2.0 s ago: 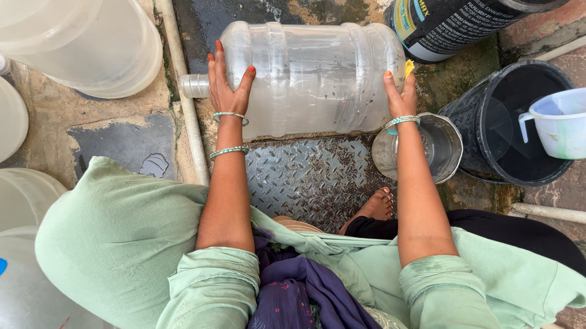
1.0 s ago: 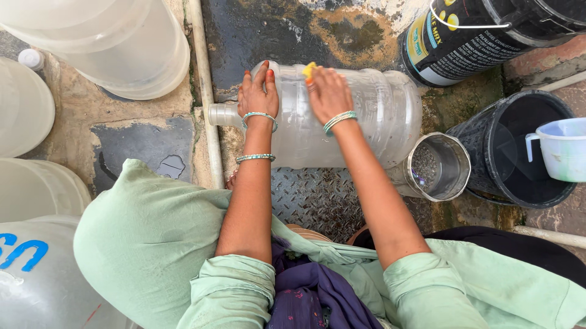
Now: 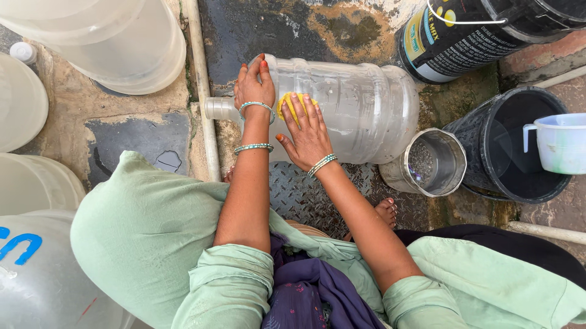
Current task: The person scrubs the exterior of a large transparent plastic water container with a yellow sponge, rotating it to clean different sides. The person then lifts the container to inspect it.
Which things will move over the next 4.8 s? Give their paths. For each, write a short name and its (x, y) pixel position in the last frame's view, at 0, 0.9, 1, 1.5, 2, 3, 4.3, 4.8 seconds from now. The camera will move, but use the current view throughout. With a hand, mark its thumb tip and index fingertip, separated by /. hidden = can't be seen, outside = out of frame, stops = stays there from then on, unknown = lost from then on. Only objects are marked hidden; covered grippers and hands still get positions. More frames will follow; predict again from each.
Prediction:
large transparent plastic water container: (325, 111) (327, 109) (326, 110) (332, 100) (325, 105) (327, 104) (331, 99) (333, 103)
yellow sponge: (295, 104) (299, 114) (285, 119) (430, 109) (405, 85) (315, 77) (304, 118) (427, 114)
left hand: (263, 62)/(261, 57) (265, 61)/(262, 55) (265, 61)/(261, 55) (254, 62)/(241, 62) (280, 75)/(266, 51) (278, 69)/(272, 54) (278, 60)/(275, 50) (278, 62)/(278, 52)
right hand: (277, 136)/(283, 102) (277, 149)/(298, 112) (271, 155)/(286, 117) (409, 109)/(414, 109) (374, 93)/(407, 80) (287, 102)/(313, 74) (281, 151)/(302, 115) (400, 122)/(427, 117)

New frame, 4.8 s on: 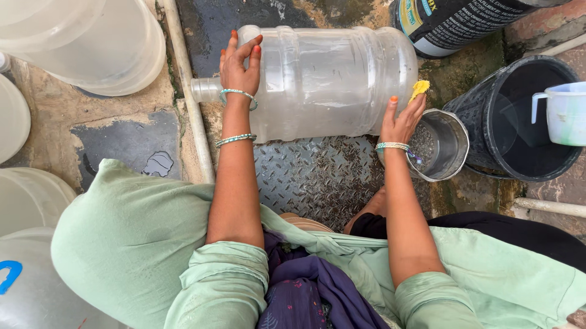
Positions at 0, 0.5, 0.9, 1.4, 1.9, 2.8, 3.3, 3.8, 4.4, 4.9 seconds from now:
large transparent plastic water container: (319, 84) (312, 90) (309, 92) (295, 94) (297, 91) (302, 87) (308, 86) (313, 87) (306, 93) (308, 93)
yellow sponge: (419, 89) (413, 77) (328, 74) (348, 75) (265, 76) (346, 71) (293, 114) (415, 91) (409, 68) (282, 109)
left hand: (256, 44)/(255, 33) (247, 61)/(217, 49) (254, 55)/(225, 40) (250, 57)/(224, 41) (251, 55)/(228, 39) (248, 49)/(230, 35) (249, 46)/(230, 31) (229, 48)/(211, 56) (251, 60)/(242, 47) (255, 60)/(245, 50)
right hand: (391, 99)/(420, 91) (393, 71)/(412, 81) (307, 100)/(333, 71) (312, 99)/(347, 71) (257, 105)/(264, 71) (321, 97)/(348, 66) (280, 146)/(298, 110) (389, 98)/(405, 96) (370, 78)/(410, 70) (276, 139)/(293, 101)

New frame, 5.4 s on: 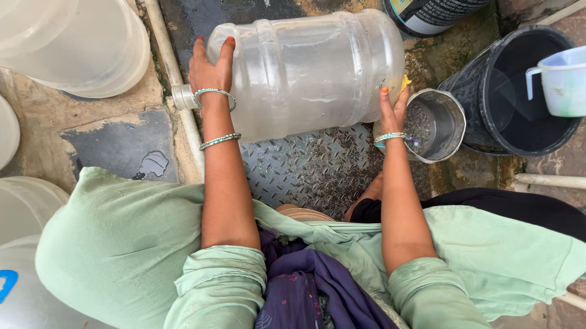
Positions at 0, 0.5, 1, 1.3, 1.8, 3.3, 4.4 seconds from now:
large transparent plastic water container: (302, 75) (291, 90) (289, 86) (284, 86) (287, 88) (292, 91) outside
yellow sponge: (406, 83) (400, 75) (240, 77) (300, 31) (249, 112) (351, 164) (351, 164)
left hand: (233, 42)/(197, 38) (232, 49)/(200, 34) (221, 44)/(200, 32) (213, 44)/(202, 34) (212, 42)/(202, 33) (204, 48)/(192, 40) unknown
right hand: (386, 88)/(402, 80) (377, 73)/(403, 77) (231, 115)/(239, 80) (291, 34)/(305, 27) (242, 143)/(246, 113) (403, 119)/(380, 126) outside

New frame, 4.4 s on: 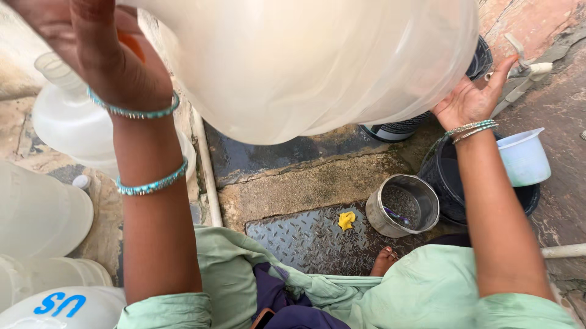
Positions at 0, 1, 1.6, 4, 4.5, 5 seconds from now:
large transparent plastic water container: (307, 55) (339, 62) (332, 88) (327, 128) (315, 127) (333, 117)
left hand: outside (151, 82)/(167, 77) (178, 64)/(180, 73) unknown
right hand: (509, 65)/(429, 53) (444, 128)/(491, 66) (461, 94)/(450, 93) (452, 105)/(445, 99) (433, 108)/(426, 107) (471, 116)/(457, 107)

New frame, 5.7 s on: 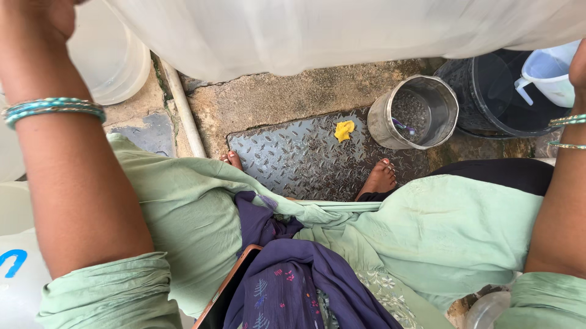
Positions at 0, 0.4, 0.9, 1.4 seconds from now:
large transparent plastic water container: (334, 18) (321, 46) (345, 19) (338, 16)
right hand: (548, 40)/outside (487, 30)/(473, 17) (552, 27)/outside (540, 34)/outside

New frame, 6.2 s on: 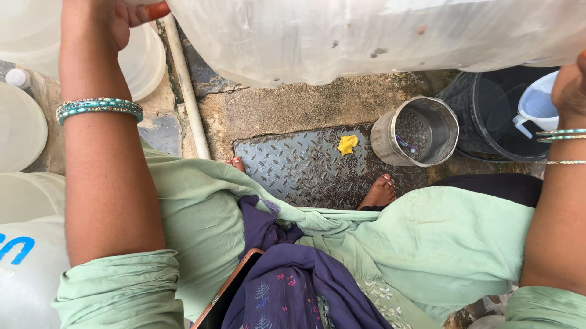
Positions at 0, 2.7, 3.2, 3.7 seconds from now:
large transparent plastic water container: (366, 26) (352, 37) (353, 47) (354, 48)
right hand: (566, 51)/(570, 12) (526, 51)/(541, 23) (529, 43)/(540, 35) (521, 50)/(519, 23)

